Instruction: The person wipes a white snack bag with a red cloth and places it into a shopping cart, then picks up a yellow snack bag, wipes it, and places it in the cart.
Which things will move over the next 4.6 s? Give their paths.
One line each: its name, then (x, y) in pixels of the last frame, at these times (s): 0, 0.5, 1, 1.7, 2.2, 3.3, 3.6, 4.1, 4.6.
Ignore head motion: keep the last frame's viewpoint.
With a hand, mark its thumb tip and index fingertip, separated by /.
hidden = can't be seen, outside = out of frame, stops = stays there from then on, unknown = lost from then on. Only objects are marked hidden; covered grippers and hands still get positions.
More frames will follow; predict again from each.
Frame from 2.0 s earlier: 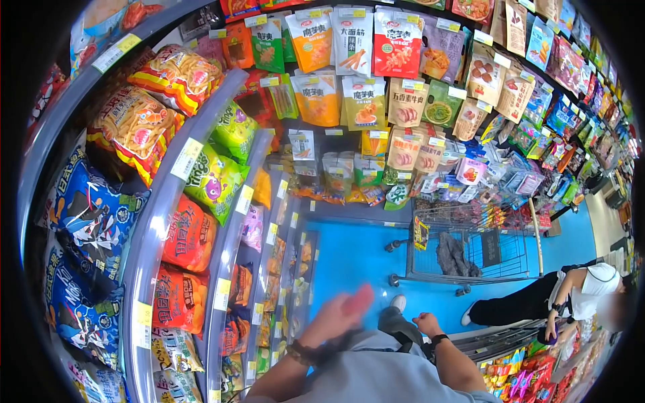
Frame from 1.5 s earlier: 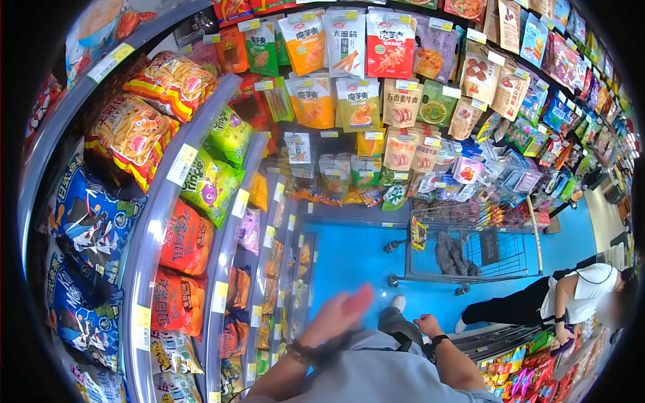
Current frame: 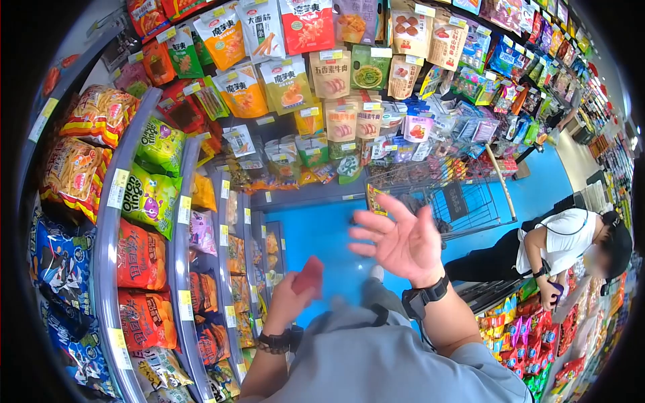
red cloth: (309, 276) (298, 254) (333, 210) (317, 186) (261, 152) (227, 151) (231, 153) (230, 154) (231, 146)
left hand: (313, 288)/(306, 279) (301, 261)/(296, 253) (333, 213)/(328, 207) (308, 182)/(304, 181) (260, 159)/(257, 152) (225, 163)/(223, 154) (226, 159)/(225, 151) (226, 161)/(222, 151) (222, 168)/(225, 164)
right hand: (428, 209)/(376, 200) (345, 266)/(348, 268) (370, 227)/(381, 228) (383, 180)/(396, 180) (328, 177)/(329, 176) (239, 146)/(234, 145) (241, 152)/(236, 154) (237, 141)/(239, 146) (235, 122)/(237, 128)

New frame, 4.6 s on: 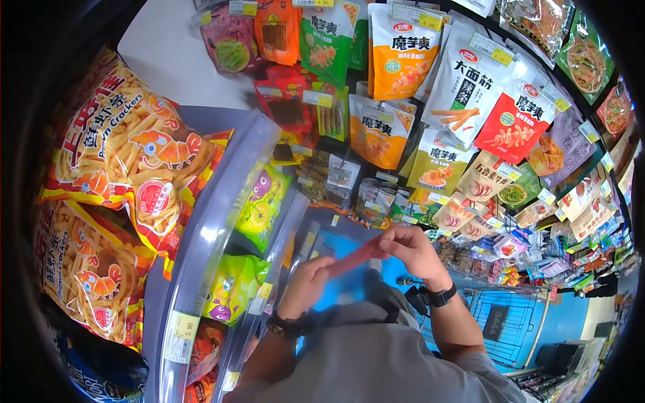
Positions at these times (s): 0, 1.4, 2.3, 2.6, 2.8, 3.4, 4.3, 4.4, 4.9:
red cloth: (357, 258) (355, 267) (361, 271) (372, 280) (361, 272) (356, 262) (316, 148) (314, 145) (314, 134)
left hand: (329, 270)/(334, 261) (330, 259)/(330, 248) (334, 272)/(325, 265) (333, 262)/(328, 258) (329, 254)/(325, 249) (349, 262)/(343, 244) (342, 225)/(332, 215) (340, 225)/(330, 217) (319, 243)/(309, 236)
right hand: (382, 243)/(380, 248) (405, 239)/(365, 247) (395, 272)/(395, 263) (413, 262)/(409, 264) (405, 251)/(389, 250) (352, 251)/(340, 253) (318, 144)/(322, 142) (316, 139)/(322, 137) (316, 139)/(317, 132)

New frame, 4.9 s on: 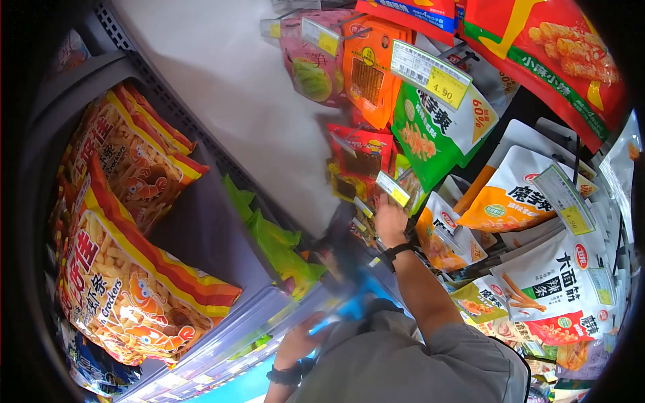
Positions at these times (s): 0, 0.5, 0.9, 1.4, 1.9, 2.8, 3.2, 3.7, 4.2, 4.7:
left hand: (326, 329)/(322, 317) (325, 327)/(320, 315) (321, 331)/(316, 317) (318, 333)/(313, 319) (318, 332)/(313, 319) (294, 352)/(295, 342) (297, 347)/(297, 339) (302, 341)/(300, 331) (308, 335)/(305, 326) (305, 352)/(304, 347)
right hand: (381, 208)/(385, 200) (378, 192)/(374, 195) (373, 187)/(373, 189) (369, 187)/(378, 188) (372, 192)/(375, 193) (394, 176)/(395, 176) (387, 189)/(386, 190) (374, 201)/(373, 201) (376, 191)/(371, 195) (397, 162)/(397, 166)

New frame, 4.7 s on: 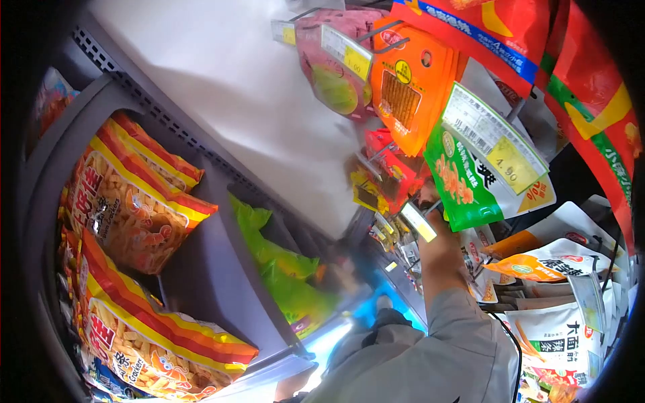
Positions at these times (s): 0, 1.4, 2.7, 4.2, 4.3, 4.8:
red cloth: hidden (410, 254) outside outside stops
yellow and red snack bag: hidden hidden outside (433, 395) (432, 395) (428, 390)
left hand: (315, 365)/(315, 360) (290, 379)/(293, 370) outside (417, 388)/(421, 386) stops
right hand: (422, 174)/(422, 178) (418, 253)/(424, 253) outside outside stops

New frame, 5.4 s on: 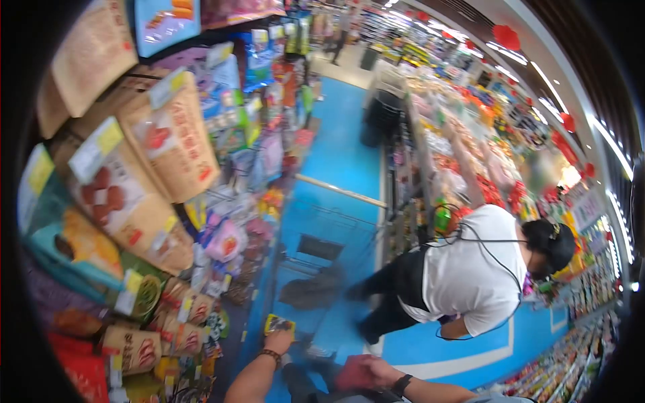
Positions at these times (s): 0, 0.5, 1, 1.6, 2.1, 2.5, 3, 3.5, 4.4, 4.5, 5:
red cloth: (356, 373) (327, 357) outside hidden hidden hidden hidden hidden hidden hidden hidden
yellow and red snack bag: (279, 326) (280, 356) outside hidden hidden hidden hidden hidden hidden hidden hidden
left hand: (288, 338)/(288, 337) (273, 367)/(272, 359) outside unknown
right hand: (359, 361)/(351, 359) (328, 339)/(320, 343) outside unknown

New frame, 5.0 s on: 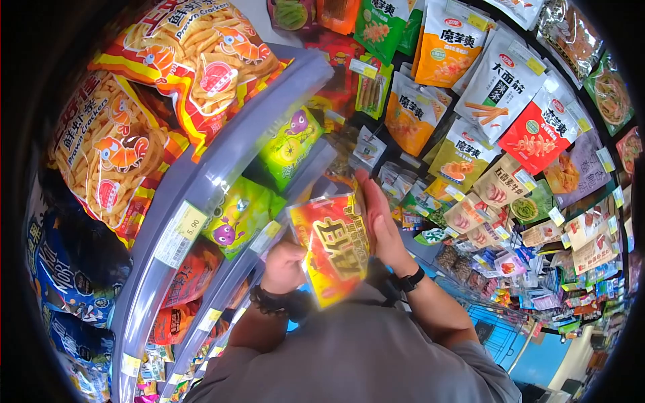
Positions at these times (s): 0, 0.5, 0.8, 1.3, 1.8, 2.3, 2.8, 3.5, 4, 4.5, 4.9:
red cloth: (365, 207) (387, 211) (388, 198) (370, 210) (421, 262) (398, 219) (361, 223) (393, 193) (368, 218) (353, 230) (386, 204)
yellow and red snack bag: (331, 247) (341, 196) (341, 195) (349, 193) (385, 204) (389, 193) (394, 204) (365, 225) (369, 202) (384, 202) (351, 238)
left hand: (295, 251)/(326, 219) (332, 248)/(348, 207) (329, 224)/(354, 199) (310, 212)/(353, 192) (365, 222)/(360, 191) (382, 224)/(382, 185) (326, 217)/(367, 198) (321, 217)/(364, 207) (311, 207)/(359, 196) (331, 220)/(361, 208) (314, 227)/(346, 222)
right hand: (376, 217)/(367, 179) (392, 197)/(385, 188) (381, 211)/(388, 182) (357, 238)/(371, 197) (444, 213)/(409, 197) (398, 236)/(398, 196) (360, 251)/(360, 204) (393, 204)/(398, 169) (358, 248)/(366, 207) (348, 256)/(355, 212) (391, 218)/(391, 180)

